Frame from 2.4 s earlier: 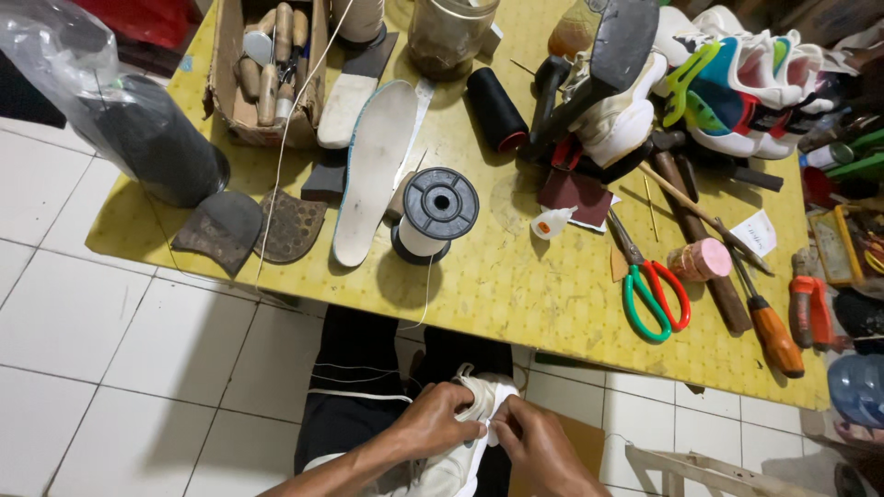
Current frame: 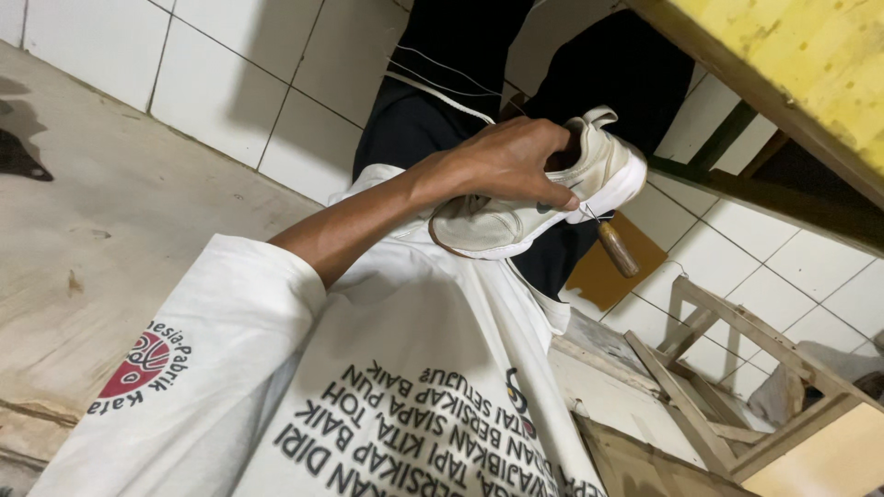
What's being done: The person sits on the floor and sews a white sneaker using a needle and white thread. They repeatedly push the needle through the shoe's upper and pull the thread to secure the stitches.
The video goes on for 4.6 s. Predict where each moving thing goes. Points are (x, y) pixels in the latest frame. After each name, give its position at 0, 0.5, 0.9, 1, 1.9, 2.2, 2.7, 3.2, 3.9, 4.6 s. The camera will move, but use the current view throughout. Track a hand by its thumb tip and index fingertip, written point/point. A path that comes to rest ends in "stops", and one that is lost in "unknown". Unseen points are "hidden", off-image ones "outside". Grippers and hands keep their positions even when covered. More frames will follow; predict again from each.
white sneaker: (539, 200) (539, 192) (555, 206) (551, 211) (615, 201) (585, 197) (569, 198) (605, 226) (574, 201) (577, 211)
white sewing thread: (442, 94) (442, 94) (442, 94) (442, 94) (442, 94) (442, 94) (442, 94) (442, 94) (518, 115) (449, 89)
left hand: (574, 207)/(556, 180) (571, 195)/(558, 170) (568, 217)/(545, 192) (566, 223)/(537, 198) (590, 234)/(586, 212) (579, 220)/(551, 198) (578, 212)/(578, 198) (618, 206)/(600, 188) (576, 103)/(567, 111) (599, 174)/(576, 179)

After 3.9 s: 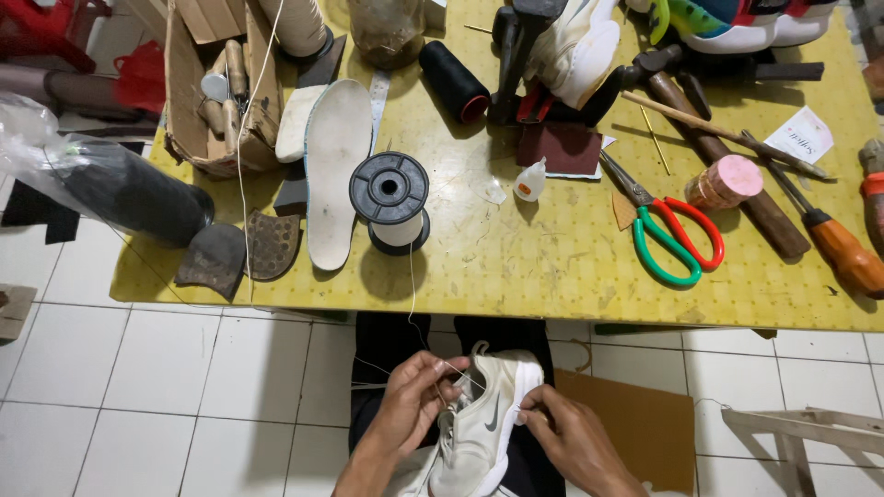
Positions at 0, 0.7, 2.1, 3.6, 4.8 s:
white sewing thread: (442, 376) (390, 383) (387, 390) (387, 393) (384, 385)
left hand: (444, 366)/(440, 373) (488, 395)/(477, 406) (477, 411)/(465, 418) (486, 399)/(473, 407) (490, 394)/(463, 413)

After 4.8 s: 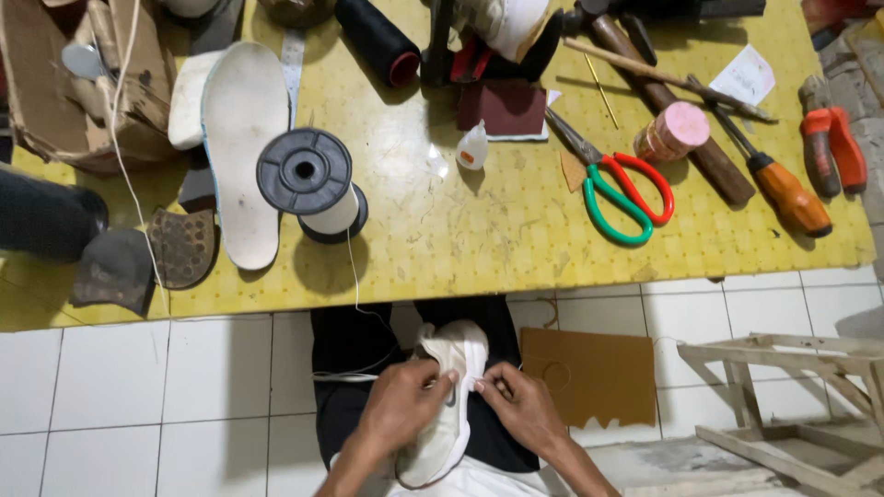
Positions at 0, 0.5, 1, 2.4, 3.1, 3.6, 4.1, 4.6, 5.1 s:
white sneaker: (446, 400) (456, 403) (453, 392) (430, 406) (442, 400) (467, 392) (463, 392) (483, 397) (483, 397)
wooden-handled stitching awl: hidden (504, 390) (502, 397) hidden (495, 384) (519, 368) (515, 373) (592, 405) (549, 412)
white sewing thread: (348, 376) (357, 378) (362, 372) (448, 371) (480, 380) (511, 365) (495, 371) (524, 384) (516, 397)
left hand: (454, 376)/(428, 398) (458, 385)/(435, 405) (460, 390)/(433, 406) (442, 378)/(409, 392) (448, 377)/(410, 392) (453, 365)/(443, 394) (467, 372)/(436, 380) (496, 390)/(472, 385) (498, 387)/(474, 386)
right hand: (477, 384)/(487, 394) (502, 389)/(498, 390) (494, 394)/(490, 397) (447, 371)/(444, 380) (494, 382)/(485, 383) (485, 385)/(505, 346) (480, 387)/(501, 340) (578, 398)/(570, 383) (529, 418)/(528, 406)

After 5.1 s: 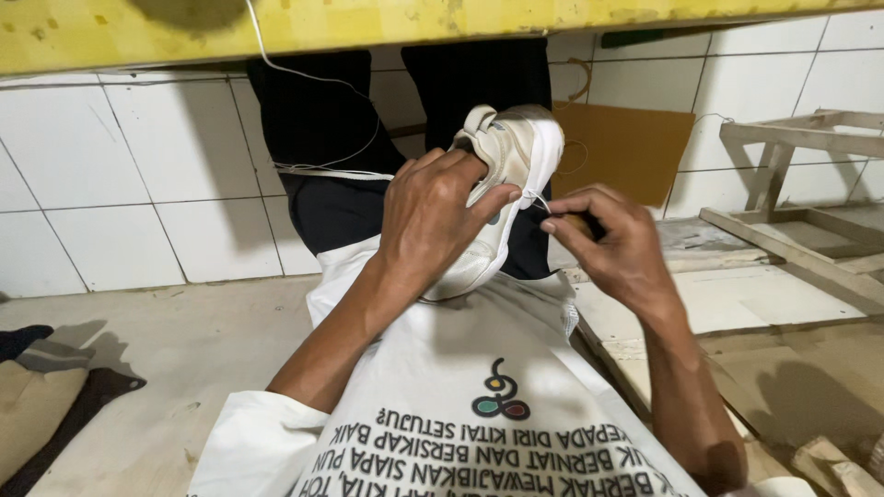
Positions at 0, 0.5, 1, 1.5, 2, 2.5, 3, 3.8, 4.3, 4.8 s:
wooden-handled stitching awl: (577, 221) (556, 224) (565, 216) (564, 217) (563, 216) (562, 218) (563, 218) (564, 217) hidden hidden
white sewing thread: (536, 200) (533, 205) (539, 199) (538, 200) (534, 200) (534, 202) (535, 201) (534, 201) (596, 170) hidden
left hand: (516, 193)/(481, 190) (512, 192)/(480, 185) (509, 191)/(477, 185) (508, 189)/(476, 183) (508, 189)/(477, 182) (508, 188)/(476, 182) (505, 188)/(475, 182) (506, 188)/(475, 182) (505, 188)/(472, 179) (494, 187)/(443, 194)
right hand: (550, 227)/(551, 212) (537, 222)/(538, 207) (546, 211)/(548, 198) (544, 215)/(547, 200) (544, 215)/(546, 200) (545, 215)/(547, 201) (543, 216)/(546, 201) (546, 214)/(548, 199) (641, 171)/(656, 161) unknown

